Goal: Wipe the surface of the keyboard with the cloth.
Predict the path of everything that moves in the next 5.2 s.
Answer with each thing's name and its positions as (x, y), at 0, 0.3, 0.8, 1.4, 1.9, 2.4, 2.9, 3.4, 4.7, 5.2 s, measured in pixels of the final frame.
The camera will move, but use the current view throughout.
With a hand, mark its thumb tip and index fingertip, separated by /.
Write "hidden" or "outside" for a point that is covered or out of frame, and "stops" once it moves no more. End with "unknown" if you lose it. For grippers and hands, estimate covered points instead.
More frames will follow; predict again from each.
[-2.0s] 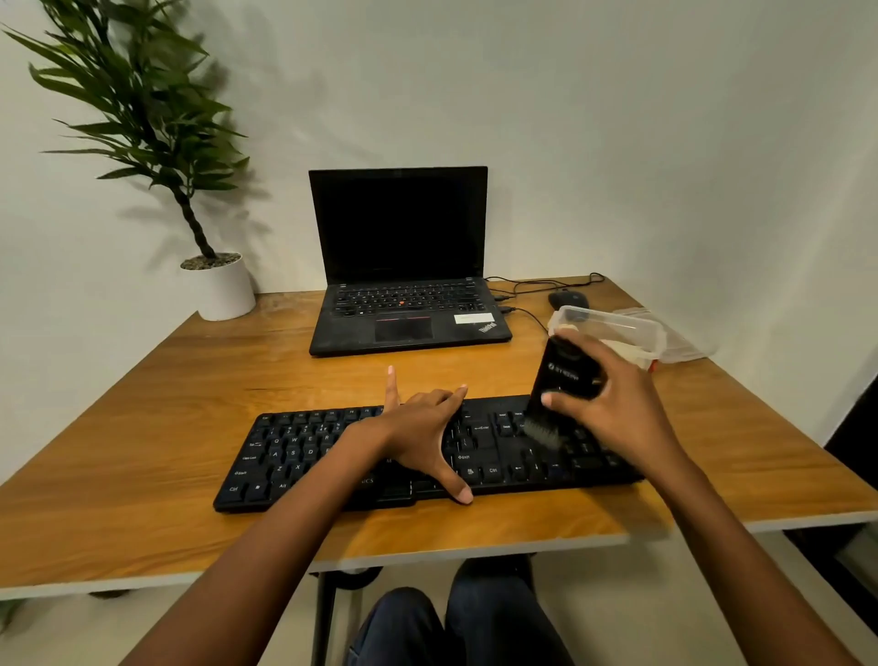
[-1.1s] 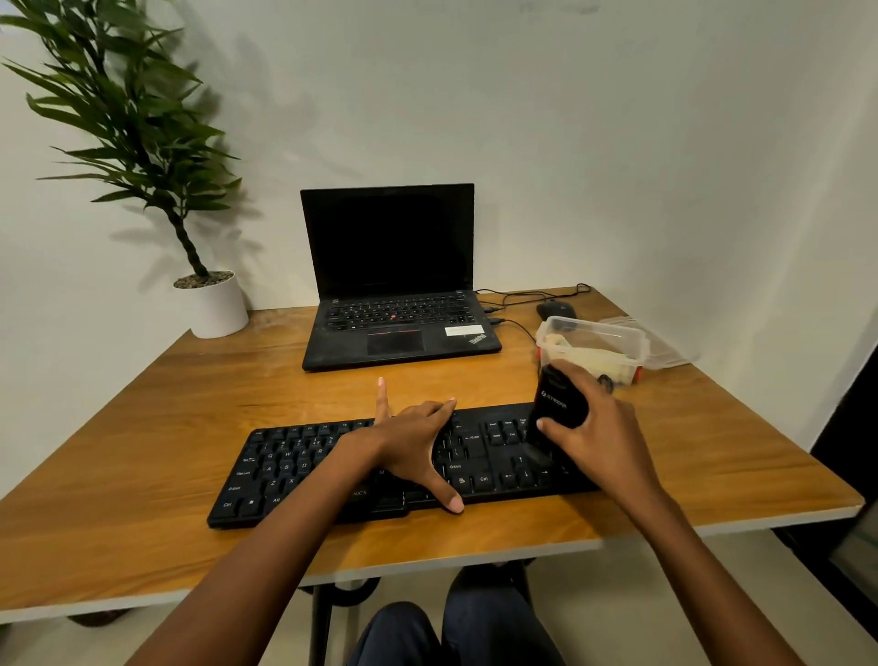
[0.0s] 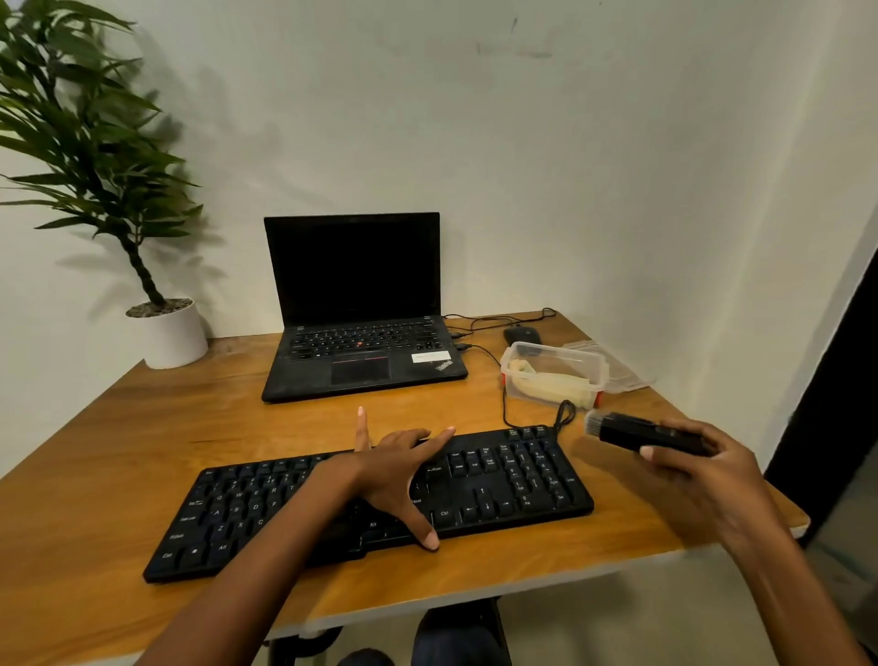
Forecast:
black cleaning brush: (648, 434) (638, 471) (622, 476) stops
pale yellow cloth: (549, 384) (549, 384) (539, 375) (537, 338) (457, 352) (424, 399) (481, 376) (442, 410) (508, 450) (498, 464)
left hand: (438, 531)/(452, 416) (439, 530)/(457, 418) (459, 411)/(458, 384) (436, 380)/(443, 370) (459, 308)/(444, 276) (425, 321)/(422, 319) (409, 347)/(429, 364) (431, 380)/(403, 360) (429, 533)/(427, 415) (419, 540)/(419, 416)
right hand: (626, 456)/(651, 425) (623, 500)/(650, 469) (531, 354)/(528, 358) (544, 300)/(544, 299) (478, 277)/(476, 277) (431, 354)/(454, 346) (472, 338)/(470, 323) (457, 385)/(459, 381) (495, 468)/(487, 421) (518, 463)/(507, 444)

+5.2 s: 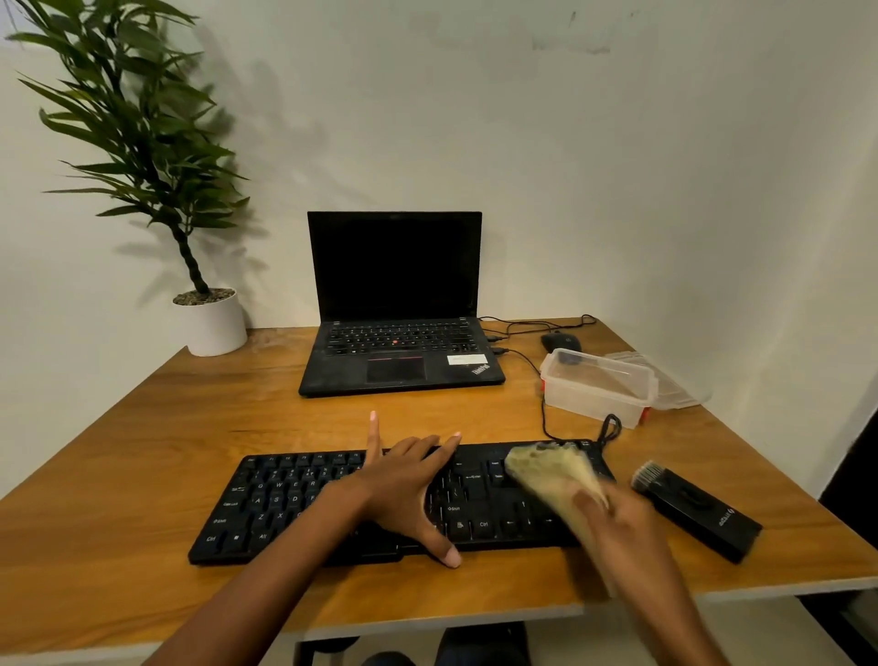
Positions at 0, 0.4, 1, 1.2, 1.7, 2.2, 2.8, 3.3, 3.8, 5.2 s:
pale yellow cloth: (560, 485) (551, 456) (442, 522) (455, 491) (465, 448) (306, 551) (394, 446) (247, 516) (319, 385) (490, 427)
left hand: (456, 551)/(459, 422) (418, 570)/(421, 423) (417, 556)/(411, 414) (402, 561)/(388, 417) (293, 560)/(241, 438) (287, 558)/(228, 436) (243, 562)/(177, 450) (244, 550)/(170, 448) (251, 560)/(164, 452) (427, 543)/(411, 422)
right hand: (567, 481)/(554, 459) (513, 440)/(513, 418) (405, 540)/(384, 520) (466, 466)/(446, 455) (425, 438)/(428, 423) (268, 586)/(250, 539) (348, 436)/(353, 438) (213, 545)/(204, 507) (333, 364)/(324, 358) (500, 421)/(481, 413)

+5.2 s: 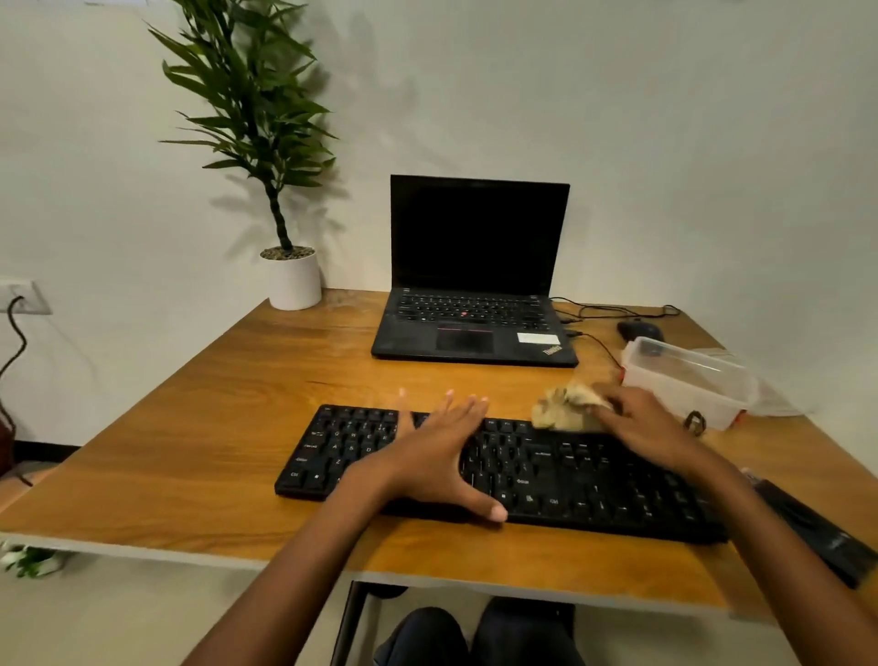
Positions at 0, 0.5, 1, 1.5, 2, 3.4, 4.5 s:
pale yellow cloth: (572, 409) (557, 424) (573, 419) (593, 398) (563, 465) (714, 507) (704, 528)
left hand: (502, 515)/(489, 394) (516, 503)/(509, 386) (514, 503)/(508, 386) (515, 504)/(514, 386) (518, 507)/(539, 396) (553, 518)/(578, 397) (539, 516)/(558, 393)
right hand: (584, 405)/(564, 394) (560, 430)/(550, 423) (577, 423)/(572, 422) (589, 393)/(578, 370) (568, 463)/(557, 456) (707, 484)/(710, 472) (692, 499)/(688, 487)

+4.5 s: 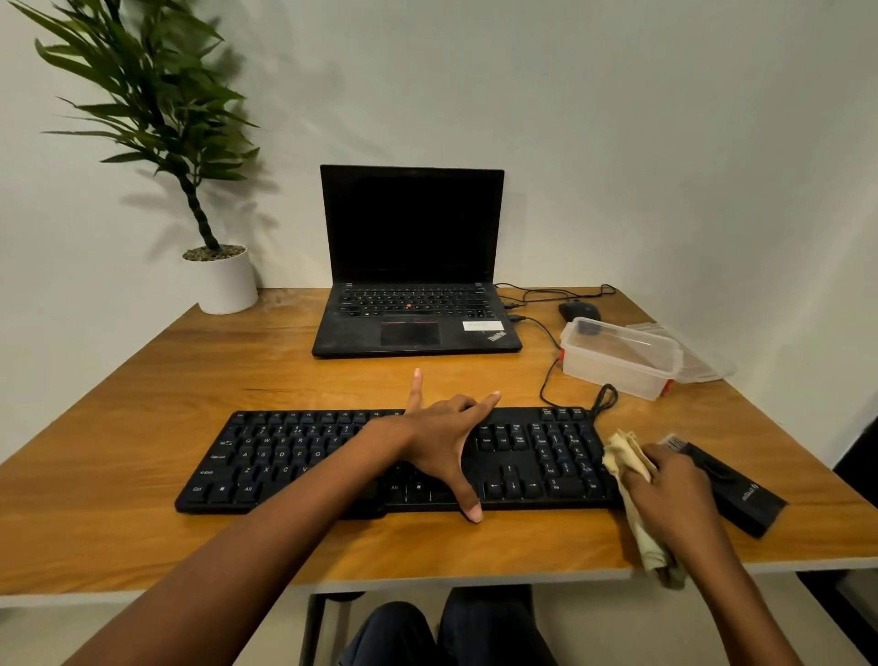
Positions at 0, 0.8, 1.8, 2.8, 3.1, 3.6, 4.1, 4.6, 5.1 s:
pale yellow cloth: (637, 494) (586, 387) (456, 394) (460, 395) (470, 390) (395, 395) (414, 395) (425, 393) (321, 395)
left hand: (484, 503)/(498, 380) (485, 507)/(485, 388) (483, 509)/(469, 366) (482, 509)/(469, 368) (382, 524)/(367, 400) (313, 522)/(279, 398) (309, 528)/(259, 392) (310, 527)/(253, 391) (308, 526)/(249, 388)
right hand: (625, 469)/(622, 458) (584, 387)/(578, 384) (459, 399)/(460, 408) (465, 406)/(461, 402) (471, 400)/(467, 396) (389, 400)/(384, 403) (406, 400)/(403, 406) (415, 399)/(413, 403) (312, 401)/(312, 402)

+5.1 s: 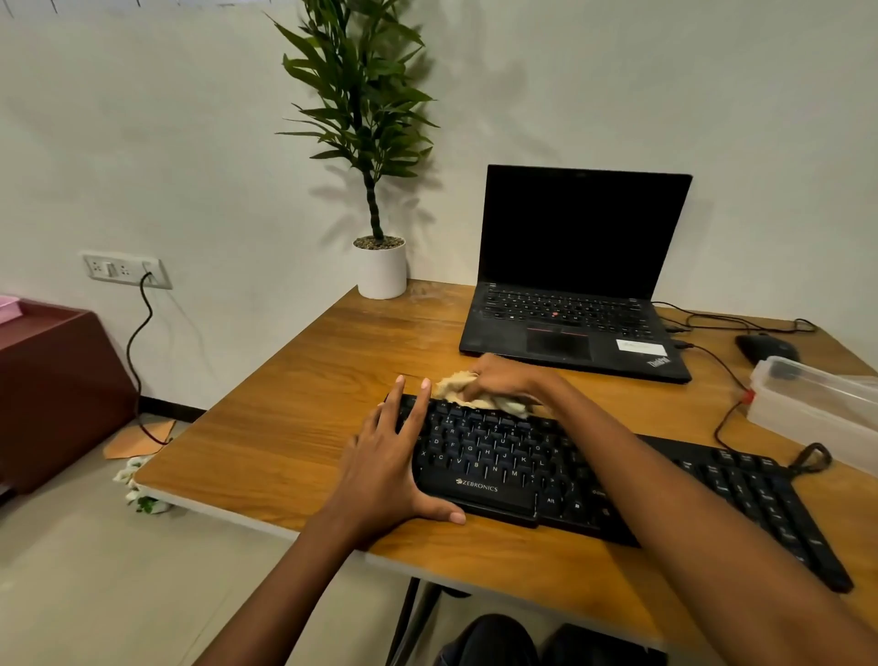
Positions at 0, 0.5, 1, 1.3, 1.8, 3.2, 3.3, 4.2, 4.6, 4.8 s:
pale yellow cloth: (473, 393) (494, 397) (475, 388) (435, 385) (359, 363) (377, 392) (373, 403) (369, 418) (332, 477) (356, 436)
left hand: (470, 525)/(424, 377) (402, 487)/(339, 377) (400, 479)/(341, 382) (400, 474)/(341, 379) (305, 371)/(331, 363) (386, 381)/(379, 370) (378, 376)/(379, 392) (378, 404)/(370, 405) (348, 452)/(339, 452) (367, 415)/(360, 420)
right hand: (463, 397)/(465, 398) (482, 401)/(482, 406) (466, 393)/(467, 397) (426, 388)/(426, 393) (361, 342)/(361, 322) (417, 494)/(411, 396) stops

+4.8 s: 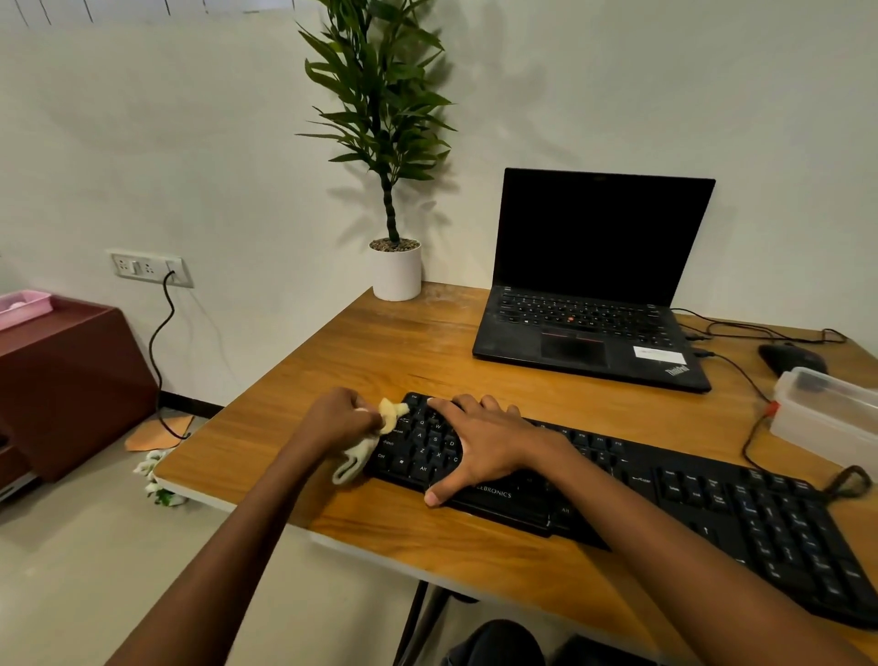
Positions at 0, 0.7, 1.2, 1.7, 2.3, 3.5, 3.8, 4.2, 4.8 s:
pale yellow cloth: (368, 438) (391, 408) (359, 454) (326, 492) (508, 449) (386, 491) (475, 522) (501, 530) (527, 542)
left hand: (379, 417)/(372, 422) (395, 394)/(390, 395) (371, 428)/(367, 429) (344, 454)/(341, 459) (379, 363)/(401, 371) (440, 397)/(441, 394) stops
right hand: (427, 498)/(426, 395) (428, 499)/(426, 395) (427, 499)/(426, 395) (431, 492)/(432, 395) (493, 450)/(490, 413) (405, 510)/(398, 499) (489, 555)/(477, 528) (512, 576)/(506, 549) (540, 554)/(536, 549)

